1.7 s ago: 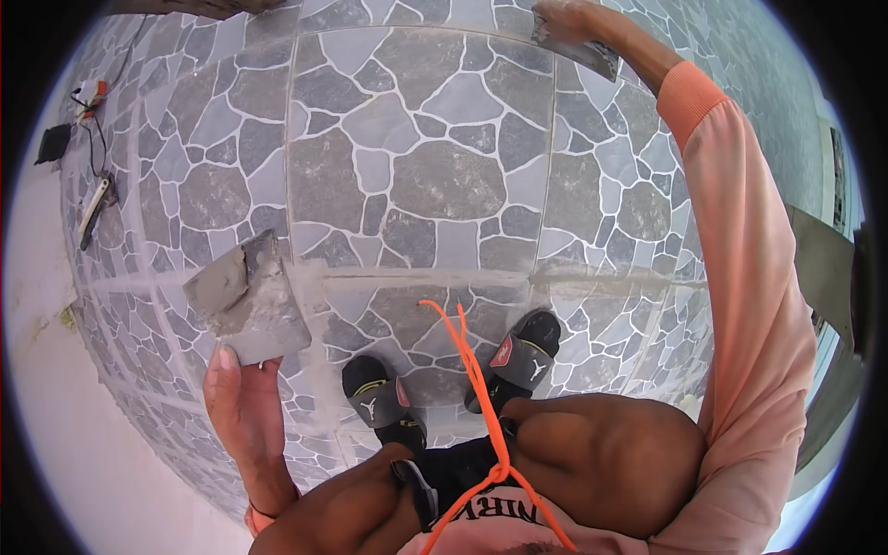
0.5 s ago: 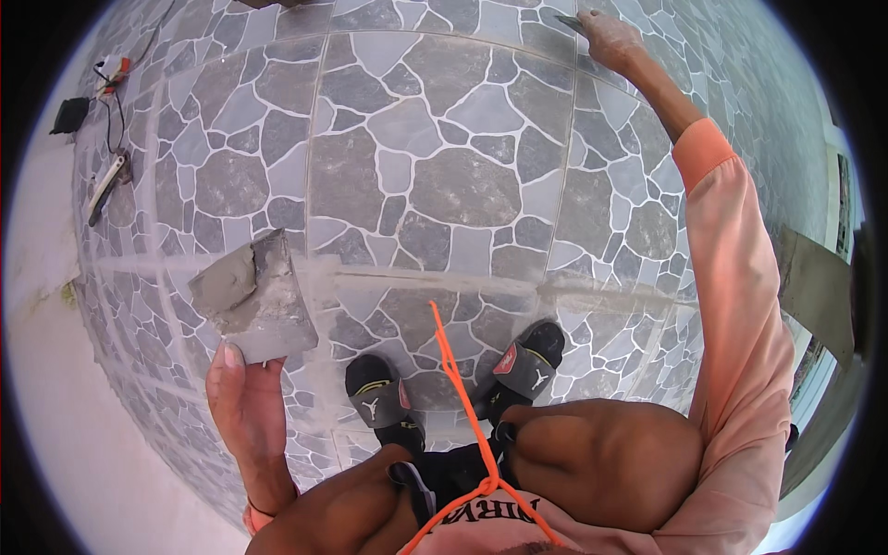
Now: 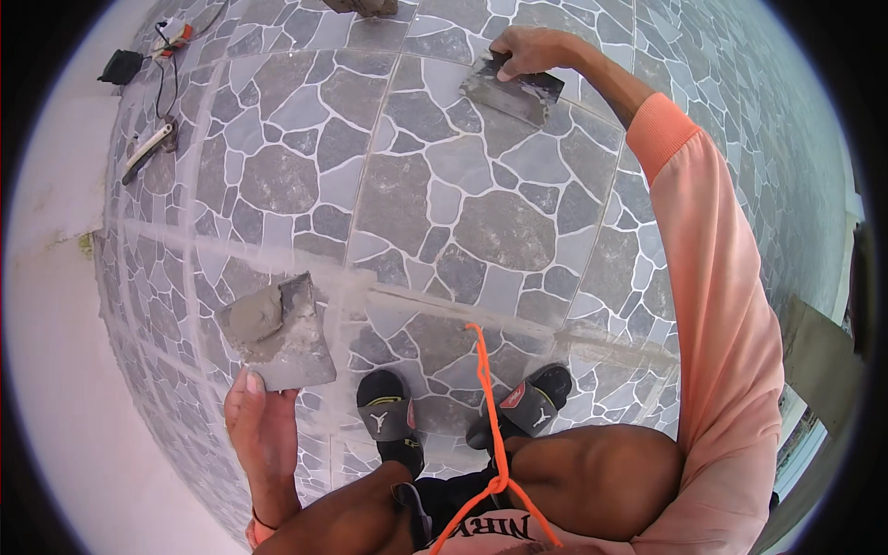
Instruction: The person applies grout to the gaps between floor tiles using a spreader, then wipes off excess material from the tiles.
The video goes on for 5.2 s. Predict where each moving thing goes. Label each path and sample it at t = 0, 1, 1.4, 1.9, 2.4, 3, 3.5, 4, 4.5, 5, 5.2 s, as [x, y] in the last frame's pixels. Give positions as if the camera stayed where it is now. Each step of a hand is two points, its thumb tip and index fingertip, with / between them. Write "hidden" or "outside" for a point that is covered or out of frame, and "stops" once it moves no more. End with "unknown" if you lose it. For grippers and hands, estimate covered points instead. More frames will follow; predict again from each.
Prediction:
pink rubber grout spreader: [277, 334] [295, 305] [329, 276] [340, 263] [358, 258] [355, 262] [332, 283] [310, 295] [289, 317] [245, 319] [231, 334]
flat metal scraper blade: [512, 89] [595, 128] [692, 167] [673, 143] [747, 207] [731, 179] [692, 115] [676, 127] [563, 152] [468, 168] [416, 158]
left hand: [250, 376]/[271, 335] [252, 353]/[279, 309] [285, 322]/[309, 278] [300, 312]/[318, 267] [314, 309]/[334, 265] [311, 314]/[329, 265] [282, 333]/[307, 278] [269, 346]/[291, 293] [247, 373]/[270, 319] [219, 376]/[242, 326] [205, 388]/[225, 338]
right hand: [524, 58]/[517, 44] [607, 124]/[599, 112] [689, 146]/[690, 133] [668, 139]/[666, 120] [752, 205]/[752, 200] [737, 167]/[733, 172] [688, 101]/[684, 109] [666, 101]/[665, 105] [580, 160]/[578, 147] [491, 190]/[484, 173] [432, 168]/[427, 156]

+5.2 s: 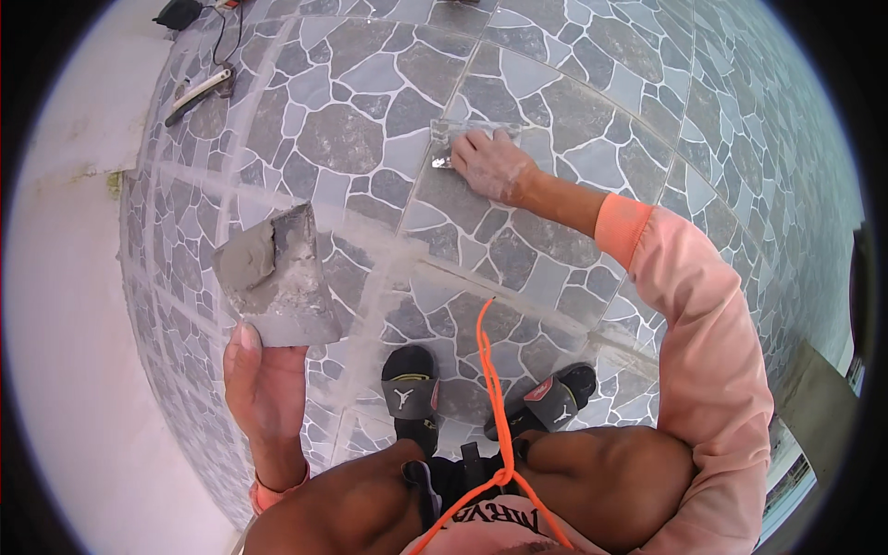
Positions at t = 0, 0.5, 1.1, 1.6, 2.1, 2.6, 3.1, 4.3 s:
pink rubber grout spreader: [276, 277] [305, 227] [434, 220] [420, 222] [483, 196] [549, 125] [521, 147] [484, 67]
flat metal scraper blade: [469, 146] [513, 149] [458, 252] [429, 264] [416, 238] [384, 248] [376, 250] [347, 229]
left hand: [237, 333]/[267, 283] [278, 267]/[303, 249] [411, 256]/[437, 239] [406, 258]/[426, 241] [394, 263]/[408, 246] [355, 268]/[359, 255] [355, 268]/[353, 252] [307, 214]/[312, 210]
right hand: [483, 157]/[479, 145] [527, 135]/[531, 140] [483, 223]/[478, 214] [483, 250]/[482, 237] [507, 212]/[497, 189] [588, 119]/[529, 105] [573, 123]/[500, 141] [504, 83]/[492, 62]

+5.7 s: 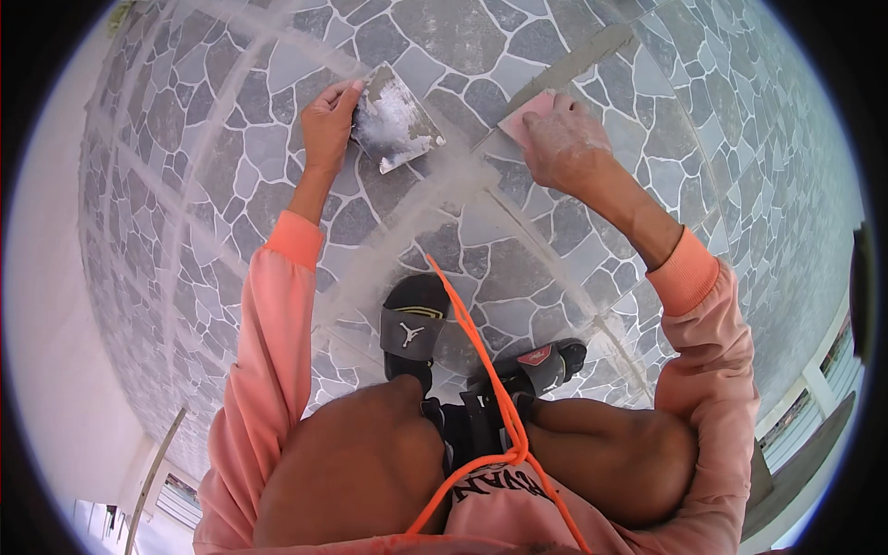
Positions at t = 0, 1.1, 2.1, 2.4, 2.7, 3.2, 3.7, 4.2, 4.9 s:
pink rubber grout spreader: [531, 118] [599, 55] [466, 145] [506, 162] [665, 70] [613, 31] [652, 23] [653, 54] [675, 111]
right hand: [537, 149]/[538, 124] [593, 72]/[603, 70] [480, 164]/[479, 153] [522, 156]/[530, 160] [669, 71]/[668, 73] [634, 45]/[630, 32] [655, 29]/[658, 29] [661, 69]/[662, 63] [689, 137]/[686, 123]

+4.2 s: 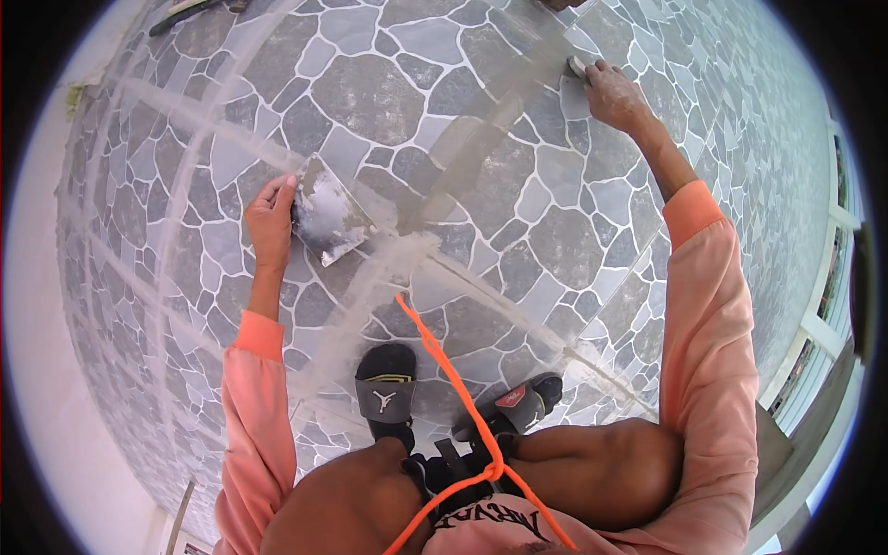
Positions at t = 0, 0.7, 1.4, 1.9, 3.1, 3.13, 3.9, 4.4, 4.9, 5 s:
pink rubber grout spreader: [577, 69] [610, 123] [652, 176] [673, 196] [580, 82] [570, 73] [486, 98] [412, 245] [554, 214] [570, 220]
flat metal scraper blade: [329, 211] [321, 213] [315, 210] [311, 208] [311, 224] [309, 225] [322, 214] [312, 217] [362, 236] [391, 237]
left hand: [290, 180]/[294, 176] [281, 181]/[284, 177] [275, 179]/[281, 172] [274, 176]/[279, 170] [270, 190]/[276, 186] [268, 192]/[274, 188] [280, 183]/[288, 177] [257, 202]/[266, 192] [331, 213]/[340, 196] [364, 208]/[373, 195]
right hand: [588, 84]/[589, 77] [628, 146]/[623, 132] [661, 196]/[659, 183] [674, 221]/[673, 207] [576, 72]/[587, 78] [563, 63]/[577, 68] [493, 106]/[497, 93] [418, 253]/[421, 237] [580, 213]/[573, 209] [596, 223]/[591, 220]

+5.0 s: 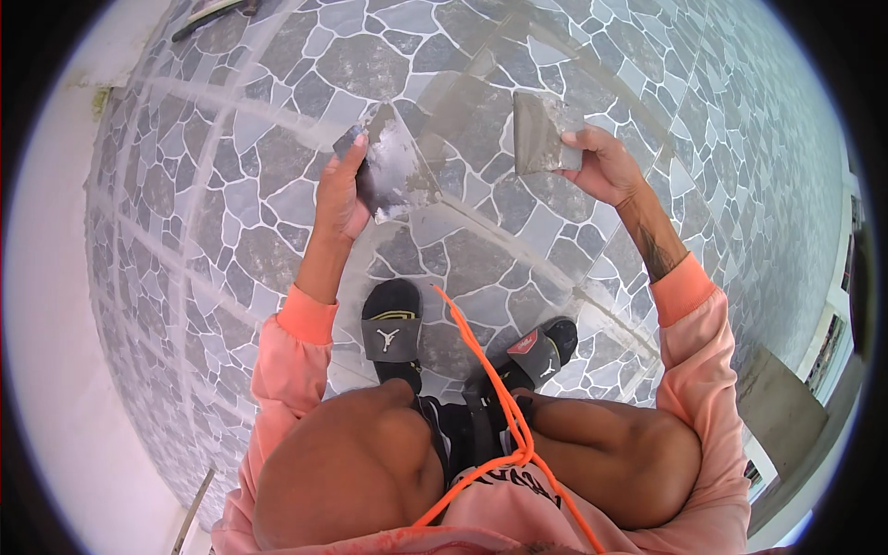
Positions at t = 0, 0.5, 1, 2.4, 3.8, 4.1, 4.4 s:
pink rubber grout spreader: [547, 133] [684, 178] [664, 126] [648, 135] [658, 165] [661, 155] [678, 150]
flat metal scraper blade: [387, 164] [429, 251] [408, 281] [419, 258] [435, 241] stops
left hand: [361, 137]/[371, 131] [420, 221]/[422, 217] [396, 253]/[398, 250] [404, 229]/[408, 227] [416, 209]/[423, 202] [425, 215]/[433, 208] [416, 213]/[425, 206]
right hand: [571, 132]/[566, 132] [687, 169]/[681, 177] [664, 119]/[667, 129] [647, 139]/[658, 143] [652, 150]/[656, 160] [657, 149]/[670, 154] [680, 136]/[673, 145]

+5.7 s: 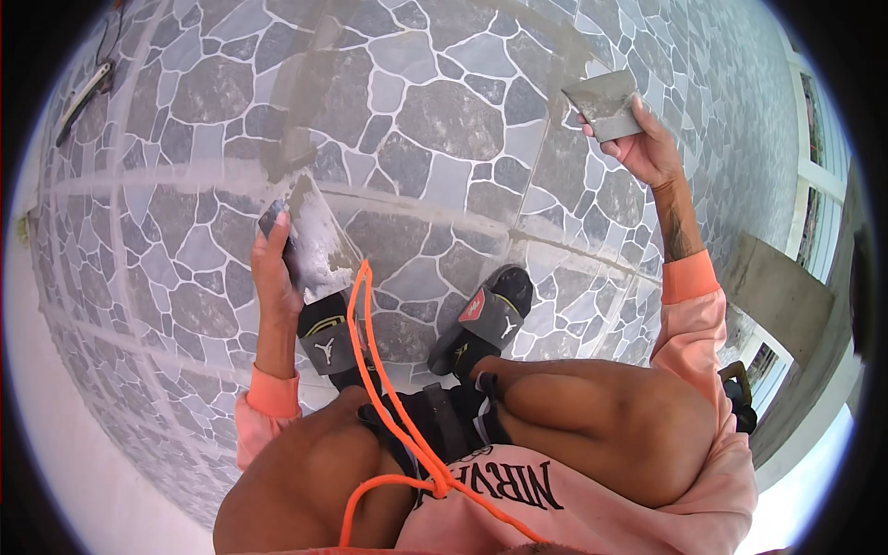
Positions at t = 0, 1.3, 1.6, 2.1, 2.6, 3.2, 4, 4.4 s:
pink rubber grout spreader: [605, 105] [558, 148] [559, 169] [546, 208] [530, 218] [532, 229] [575, 30] [539, 67]
flat metal scraper blade: [311, 237] [317, 236] [318, 237] [324, 238] [324, 231] [327, 233] [310, 241] [290, 241]
right hand: [636, 95]/[596, 87] [567, 173]/[559, 149] [561, 187]/[555, 166] [547, 228]/[544, 210] [539, 240]/[535, 222] [542, 253]/[538, 227] [582, 32]/[577, 22] [582, 79]/[569, 66]

